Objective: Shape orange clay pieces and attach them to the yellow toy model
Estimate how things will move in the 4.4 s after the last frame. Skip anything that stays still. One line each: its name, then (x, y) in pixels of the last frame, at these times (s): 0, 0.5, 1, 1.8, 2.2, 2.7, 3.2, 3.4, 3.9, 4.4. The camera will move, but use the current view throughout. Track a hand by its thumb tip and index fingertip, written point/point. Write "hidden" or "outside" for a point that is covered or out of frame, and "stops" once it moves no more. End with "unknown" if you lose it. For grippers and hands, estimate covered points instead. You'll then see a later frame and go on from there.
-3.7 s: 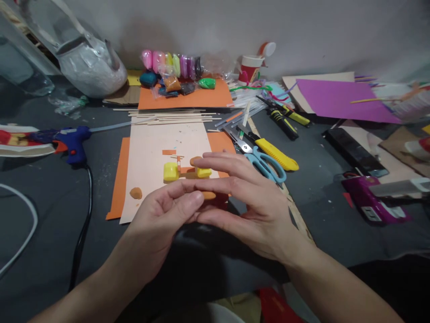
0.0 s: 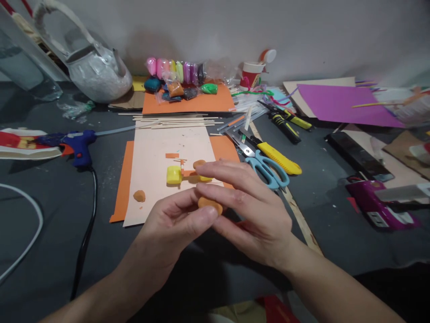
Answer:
flattened orange clay disc: (210, 205) (204, 199) (207, 204) (210, 209) (214, 217) (217, 221) (216, 218) (218, 222) (208, 206) (210, 207)
left hand: (220, 202)/(227, 204) (216, 198)/(224, 204) (220, 204)/(226, 206) (224, 208)/(232, 210) (232, 218)/(234, 214) (229, 218)/(227, 227) (230, 217)/(232, 215) (229, 218)/(226, 222) (217, 201)/(223, 199) (221, 203)/(224, 201)
right hand: (203, 211)/(193, 193) (197, 215)/(195, 194) (210, 226)/(196, 198) (216, 235)/(195, 197) (207, 236)/(201, 212) (205, 235)/(198, 213) (203, 241)/(199, 214) (204, 241)/(200, 220) (211, 239)/(189, 188) (204, 244)/(189, 188)

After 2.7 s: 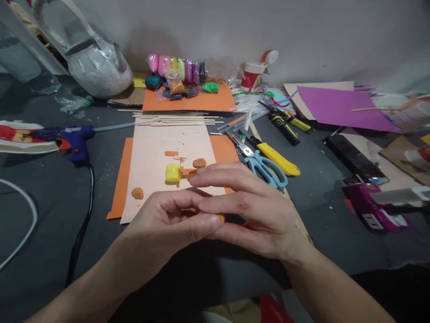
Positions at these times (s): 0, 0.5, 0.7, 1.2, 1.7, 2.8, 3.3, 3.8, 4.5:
flattened orange clay disc: (216, 218) (216, 215) (218, 219) (208, 203) (210, 204) (207, 202) (206, 200) (210, 197) (204, 196)
left hand: (229, 215)/(227, 224) (230, 214)/(232, 213) (229, 215)/(226, 220) (217, 198)/(223, 197) (221, 201)/(224, 199) (216, 195)/(222, 184) (216, 195)/(218, 189) (215, 195)/(215, 187) (213, 191)/(210, 197)
right hand: (204, 233)/(197, 210) (202, 238)/(198, 211) (203, 238)/(199, 217) (211, 236)/(189, 185) (203, 242)/(189, 184) (196, 232)/(187, 175) (193, 235)/(189, 170) (211, 214)/(191, 173) (199, 230)/(187, 166)

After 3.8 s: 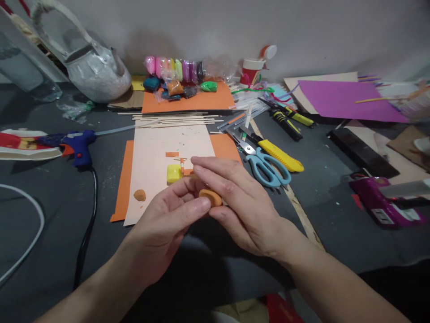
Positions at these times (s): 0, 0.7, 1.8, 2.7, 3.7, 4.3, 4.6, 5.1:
flattened orange clay disc: (210, 197) (204, 196) (205, 198) (215, 198) (213, 201) (216, 165) (211, 165) (211, 165)
left hand: (215, 194)/(215, 187) (213, 191)/(211, 197) (214, 188)/(216, 187) (215, 190)/(217, 197) (210, 193)/(217, 211) (233, 230)/(235, 234) (233, 231)/(234, 229) (234, 233)/(236, 230)
right hand: (212, 214)/(190, 174) (200, 230)/(186, 167) (195, 239)/(185, 171) (200, 214)/(200, 190) (205, 215)/(201, 197) (214, 168)/(211, 160) (209, 169)/(207, 160) (209, 169)/(206, 160)

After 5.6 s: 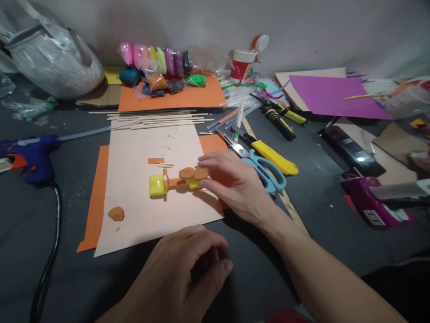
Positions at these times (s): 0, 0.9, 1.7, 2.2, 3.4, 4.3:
left hand: (228, 261)/(230, 257) (225, 258)/(229, 254) (224, 256)/(229, 251) (225, 257)/(230, 253) (195, 222)/(200, 207) (195, 212)/(194, 176)
right hand: (198, 180)/(196, 168) (198, 187)/(197, 175) (202, 182)/(201, 174) (197, 184)/(193, 176) (206, 181)/(200, 176) (218, 186)/(205, 184)

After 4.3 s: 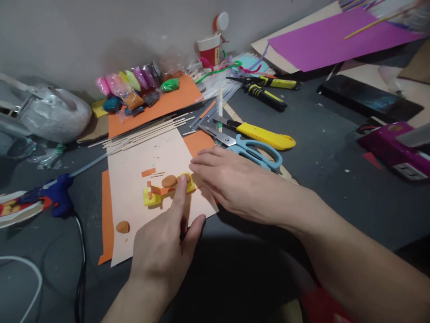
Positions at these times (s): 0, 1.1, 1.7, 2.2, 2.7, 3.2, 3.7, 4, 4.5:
small orange clay lump: (123, 227) (123, 227) (123, 227) (123, 227) (112, 222) (100, 216) (98, 217) (108, 210) hidden
left hand: (189, 211)/(181, 178) (134, 205)/(94, 174) outside (106, 237)/(103, 228) (129, 222)/(128, 209) (100, 215)/(107, 202) (92, 217)/(103, 201) (109, 206)/(121, 193) (144, 196)/(143, 180)
right hand: (201, 182)/(191, 183) (188, 196)/(180, 173) (194, 149)/(194, 137) (195, 139)/(197, 124) (183, 166)/(182, 144) (159, 255)/(150, 238) (161, 249)/(152, 234) (162, 251)/(153, 237) (189, 166)/(189, 153)

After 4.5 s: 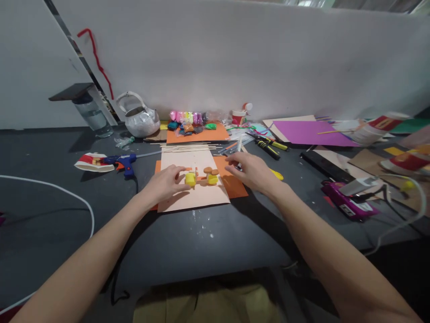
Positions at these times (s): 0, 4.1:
left hand: (189, 179)/(187, 171) (170, 165)/(197, 166)

